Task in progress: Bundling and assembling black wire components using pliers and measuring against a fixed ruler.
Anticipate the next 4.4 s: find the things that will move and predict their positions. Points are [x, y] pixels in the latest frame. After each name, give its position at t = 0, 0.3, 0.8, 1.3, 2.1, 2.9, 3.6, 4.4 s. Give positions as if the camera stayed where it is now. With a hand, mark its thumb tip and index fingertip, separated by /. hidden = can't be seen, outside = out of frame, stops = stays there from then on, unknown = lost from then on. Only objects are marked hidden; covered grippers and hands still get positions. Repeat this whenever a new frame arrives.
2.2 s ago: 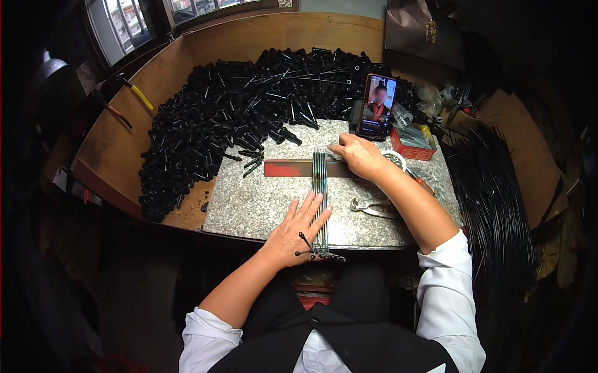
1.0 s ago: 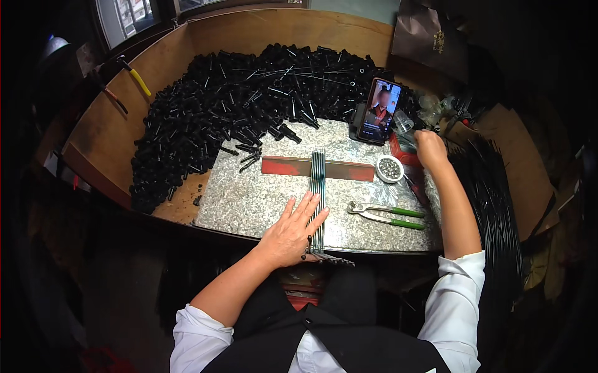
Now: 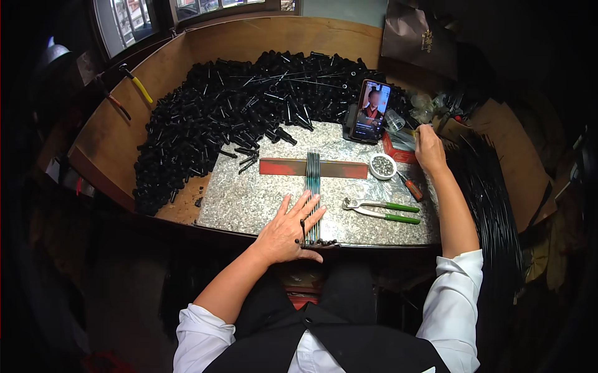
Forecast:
bundle of black umbrella ribs: [313, 199] [312, 205] [316, 221] [315, 223] [312, 224] [316, 210] [338, 210] [307, 241]
thin silver tie wire: hidden hidden [350, 223] [346, 220] [352, 224] [304, 245] hidden hidden
left hand: [320, 258]/[322, 207] [323, 269]/[338, 210] [333, 229]/[341, 214] [331, 229]/[338, 216] [343, 250]/[348, 229] [332, 266]/[338, 226] [356, 234]/[346, 229] [272, 227]/[287, 222]
right hand: [419, 134]/[420, 133] [407, 164]/[406, 160] [385, 232]/[366, 222] [381, 230]/[360, 220] [381, 230]/[365, 222] [332, 253]/[324, 238] unknown

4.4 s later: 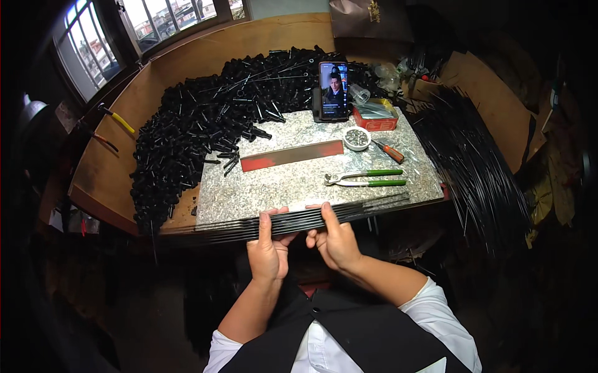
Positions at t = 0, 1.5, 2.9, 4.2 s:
bundle of black umbrella ribs: [294, 222] [325, 229] [310, 236] [306, 241]
left hand: [258, 215]/[273, 208] [331, 244]/[318, 188] [231, 189]/[231, 185] [258, 197]/[264, 186]
right hand: [328, 204]/[308, 208] [307, 235]/[298, 234] [301, 228]/[300, 234] [298, 226]/[296, 234]

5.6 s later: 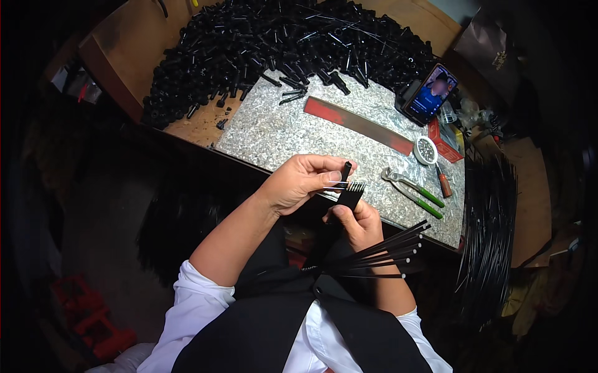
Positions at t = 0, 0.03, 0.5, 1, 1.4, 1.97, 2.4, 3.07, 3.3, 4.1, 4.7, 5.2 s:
bundle of black umbrella ribs: [340, 222] [341, 222] [337, 220] [337, 220] [337, 223] [332, 227] [327, 225] stops
slim black plastic notched hub: [345, 173] [345, 173] [344, 175] [345, 173] [342, 175] [334, 178] [332, 172] [329, 171] [328, 170] [326, 175] [341, 184] [339, 179]
left hand: [336, 175]/[349, 166] [335, 176]/[348, 169] [338, 195]/[346, 177] [341, 189]/[347, 175] [336, 193]/[346, 180] [330, 197]/[337, 179] [327, 184]/[335, 182] [319, 178]/[335, 178] [319, 176]/[334, 177] [319, 181]/[333, 177] [329, 189]/[345, 189] [330, 183]/[353, 183]
right hand: [335, 207]/[331, 212] [335, 208]/[331, 212] [332, 208]/[329, 210] [332, 210]/[330, 204] [332, 211]/[328, 209] [329, 213]/[323, 207] [324, 208]/[331, 218] [328, 206]/[327, 212] [326, 206]/[327, 213] [327, 206]/[323, 205] [328, 214]/[327, 231] [382, 149]/[381, 146]

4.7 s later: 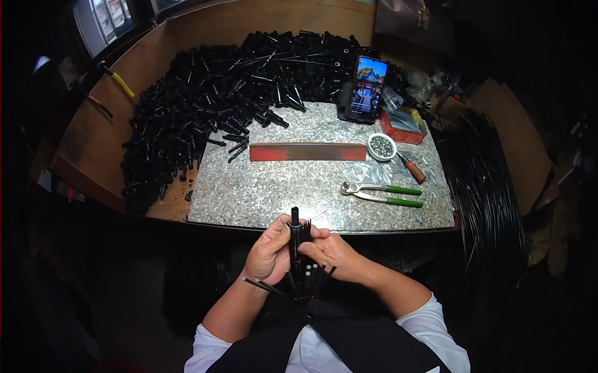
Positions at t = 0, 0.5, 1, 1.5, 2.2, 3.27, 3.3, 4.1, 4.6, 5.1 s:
thin silver tie wire: [308, 222] [295, 222] [298, 224] [298, 225] [310, 222] [306, 223] [307, 223] [299, 224] [293, 222] hidden
slim black plastic notched hub: [295, 219] [295, 215] [297, 216] [298, 217] [310, 218] hidden hidden hidden hidden hidden
black plastic flanged sleeve: [278, 119] [278, 119] [282, 120] [307, 163] [298, 201] [275, 216] [274, 216] [296, 202] [288, 201] [279, 198]
left hand: [286, 228]/[301, 222] [286, 222]/[311, 212] [286, 222]/[310, 213] [289, 225]/[312, 214] [299, 224]/[323, 217] [297, 226]/[322, 226] [297, 225]/[322, 226] [288, 225]/[312, 223] [282, 221]/[306, 216] [273, 221]/[293, 208]
right hand: [299, 248]/[306, 261] [328, 170]/[328, 167] [291, 124]/[296, 119] [325, 151]/[318, 149] [317, 186]/[312, 180] [296, 204]/[289, 189] [294, 206]/[287, 191] [302, 235]/[304, 219] [295, 229]/[300, 205] [288, 232]/[292, 238]

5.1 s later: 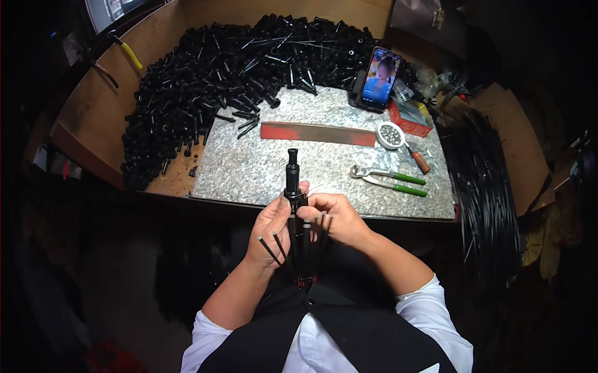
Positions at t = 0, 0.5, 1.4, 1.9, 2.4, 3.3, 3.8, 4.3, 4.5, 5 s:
bundle of black umbrella ribs: [300, 238] [293, 243] [296, 235] [294, 228] [250, 198] [236, 203] [239, 197] [234, 196] [229, 198] [229, 202]
thin silver tie wire: hidden hidden [301, 210] [306, 196] [293, 199] [268, 203] [270, 192] [250, 199] stops
black plastic flanged sleeve: [292, 174] [282, 177] [281, 189] [283, 181] [257, 164] [248, 187] [248, 171] [225, 177] [222, 180] [226, 184]
left hand: [284, 198]/[304, 186] [279, 201]/[296, 188] [282, 210]/[302, 196] [287, 207]/[304, 186] [269, 201]/[265, 190] [260, 212]/[254, 191] [262, 200]/[245, 170] [265, 201]/[235, 176] [252, 199]/[233, 181] [256, 202]/[242, 190]
right hand: [298, 211]/[300, 218] [296, 212]/[294, 221] [298, 218]/[297, 230] [300, 220]/[299, 226] [268, 203]/[275, 203] [264, 220]/[276, 223] [264, 207]/[277, 211] [256, 211]/[261, 207] [258, 209]/[262, 208] [256, 212]/[265, 215]

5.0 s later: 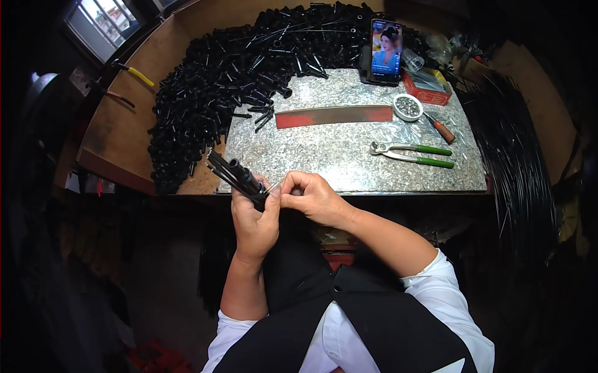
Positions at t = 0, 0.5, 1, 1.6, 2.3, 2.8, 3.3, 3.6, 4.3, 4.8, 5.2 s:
bundle of black umbrella ribs: [249, 191] [249, 193] [253, 199] [248, 200] [250, 198] [252, 202] [257, 203] [264, 214] [266, 210] [277, 202] [276, 201]
thin silver tie wire: [274, 186] [271, 187] [276, 198] [273, 192] [275, 198] [273, 199] [278, 203] [283, 215] [288, 215] [298, 208] [296, 204]
black plastic flanged sleeve: [244, 175] [246, 180] [252, 190] [247, 187] [248, 188] [249, 191] [257, 192] [264, 205] [268, 202] [283, 193] [278, 190]
green-handled pincer pliers: [410, 154] [410, 154] [410, 154] [410, 154] [397, 148] [351, 177] [338, 196] [336, 223] [344, 246] [352, 234] [350, 205]
left hand: [274, 188]/[260, 178] [276, 191]/[263, 181] [282, 203]/[273, 191] [280, 196]/[269, 185] [285, 195]/[276, 197] [301, 227]/[272, 189] [308, 222]/[282, 189] [306, 248]/[298, 201] [305, 246]/[300, 210] [321, 237]/[308, 207] [312, 232]/[306, 195]
right hand: [277, 199]/[286, 201] [276, 200]/[284, 197] [277, 208]/[279, 209] [356, 185]/[356, 165] [410, 163]/[418, 158] [372, 182]/[379, 163] [363, 197]/[366, 181] [360, 238]/[358, 223] [358, 261]/[359, 266] [371, 249]/[376, 255] [367, 226]/[369, 192]

